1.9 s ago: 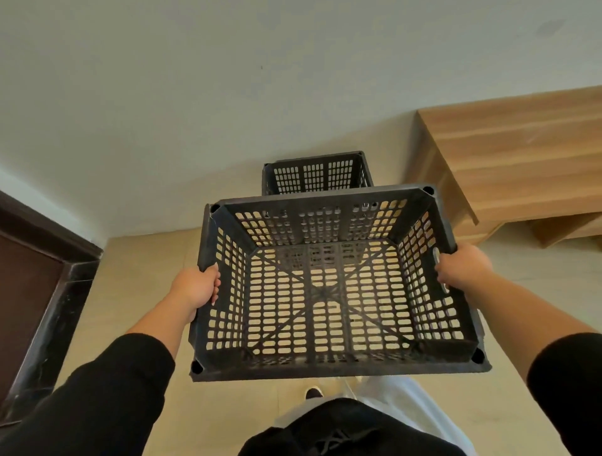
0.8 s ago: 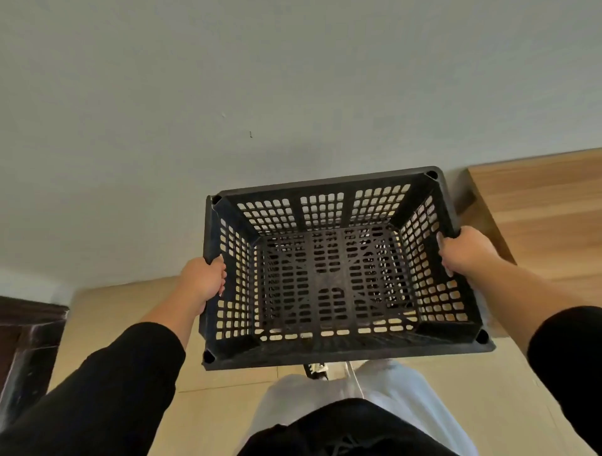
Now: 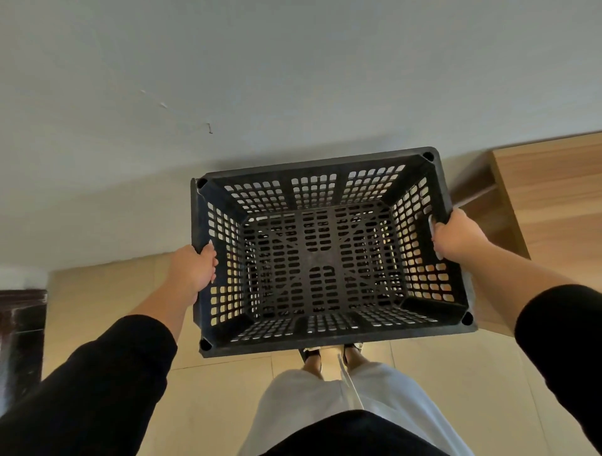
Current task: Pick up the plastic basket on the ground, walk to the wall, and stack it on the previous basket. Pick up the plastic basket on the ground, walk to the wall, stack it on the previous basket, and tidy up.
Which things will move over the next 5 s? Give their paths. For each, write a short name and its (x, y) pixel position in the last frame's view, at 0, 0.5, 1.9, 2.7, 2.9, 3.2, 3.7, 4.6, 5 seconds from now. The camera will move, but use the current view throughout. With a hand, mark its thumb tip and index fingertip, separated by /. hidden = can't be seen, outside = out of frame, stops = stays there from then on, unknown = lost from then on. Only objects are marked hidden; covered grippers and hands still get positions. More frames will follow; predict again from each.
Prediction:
black plastic basket: (325, 254) (325, 261) (327, 266) (315, 288) (315, 288) (315, 288) (315, 288) hidden hidden
left hand: (210, 243)/(215, 256) (210, 251)/(216, 265) (209, 256)/(203, 266) (335, 306)/(334, 275) (366, 338)/(369, 306) outside/(492, 433) outside outside outside
right hand: (435, 226)/(446, 219) (438, 236)/(452, 231) (437, 242)/(453, 228) (469, 355)/(495, 327) (479, 438)/(520, 410) outside outside outside outside

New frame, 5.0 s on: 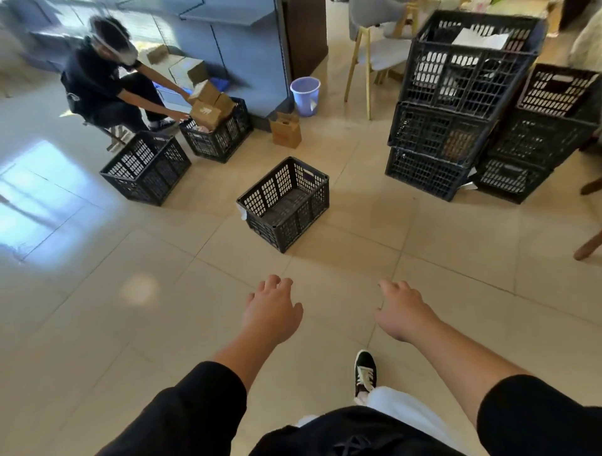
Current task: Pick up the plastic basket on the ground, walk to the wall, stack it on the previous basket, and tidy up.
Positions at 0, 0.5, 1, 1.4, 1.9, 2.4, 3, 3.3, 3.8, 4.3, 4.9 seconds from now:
black plastic basket: (284, 203) (284, 203) (284, 203) (284, 203) (284, 203) (284, 203) (285, 202) (286, 204) (286, 174) (279, 144) (290, 166)
left hand: (299, 301)/(289, 280) (285, 209)/(273, 204) (272, 147)/(263, 148) (272, 132)/(263, 137) (255, 151)/(247, 160) (256, 183)/(252, 192) (254, 211)/(252, 217) (252, 213)/(253, 216) (239, 181)/(243, 184) (229, 155)/(237, 160) (301, 195)/(310, 195)
right hand: (377, 307)/(381, 284) (343, 195)/(342, 183) (333, 137)/(335, 130) (325, 112)/(324, 109) (297, 118)/(299, 118) (298, 138)/(303, 140) (304, 167)/(307, 168) (304, 168)/(306, 170) (305, 130)/(309, 131) (293, 89)/(295, 88) (262, 103)/(259, 103)

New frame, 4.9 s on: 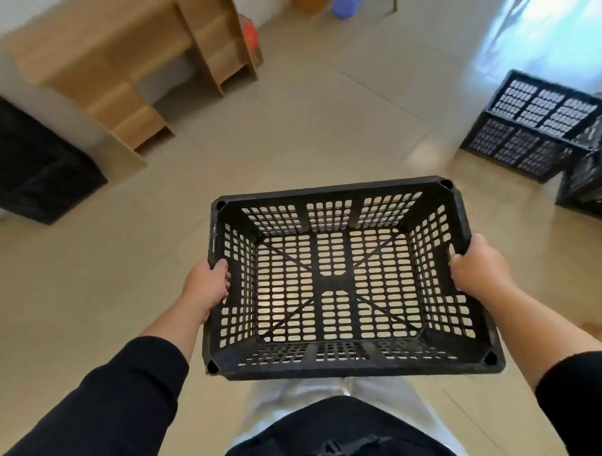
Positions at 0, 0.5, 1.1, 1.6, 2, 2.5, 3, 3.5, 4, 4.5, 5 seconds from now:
black plastic basket: (339, 280) (174, 315) (56, 293) outside outside outside outside outside outside outside outside
left hand: (222, 260)/(227, 274) (22, 371)/(41, 378) outside outside outside outside outside outside outside outside outside
right hand: (456, 254)/(465, 250) (241, 237)/(250, 227) (91, 198)/(103, 189) outside outside outside outside outside outside outside outside

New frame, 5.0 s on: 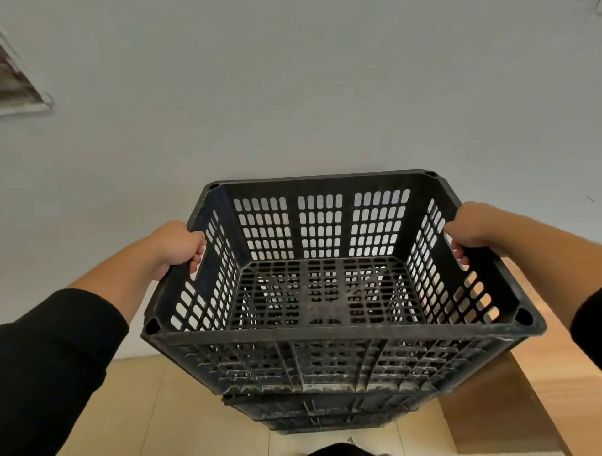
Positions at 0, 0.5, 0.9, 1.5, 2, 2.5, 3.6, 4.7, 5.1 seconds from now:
left hand: (197, 239)/(202, 251) (192, 247)/(198, 261) (194, 242)/(200, 260) (192, 244)/(199, 262) (212, 254)/(188, 236) (311, 268)/(287, 237) (310, 297)/(291, 261) (238, 234)/(223, 201) (235, 241)/(221, 202)
right hand: (453, 234)/(458, 241) (454, 237)/(454, 247) (456, 240)/(453, 248) (452, 238)/(457, 241) (436, 250)/(451, 220) (349, 281)/(357, 251) (343, 301)/(350, 266) (416, 233)/(439, 187) (417, 229)/(441, 186)

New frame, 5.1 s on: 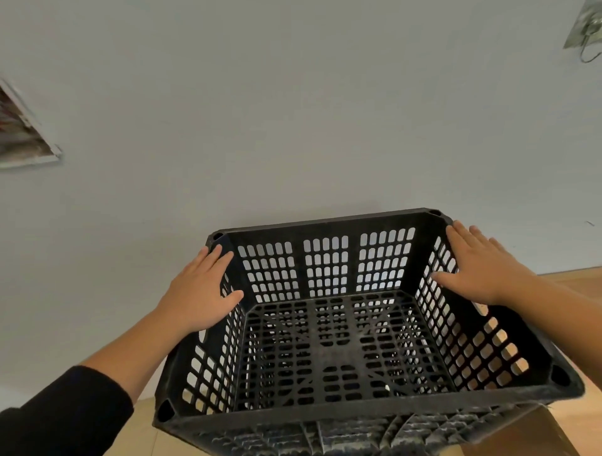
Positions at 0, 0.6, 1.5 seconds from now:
left hand: (245, 286)/(229, 245) (306, 257)/(305, 211) (315, 280)/(309, 231)
right hand: (430, 268)/(449, 222) (338, 252)/(341, 209) (339, 269)/(344, 222)

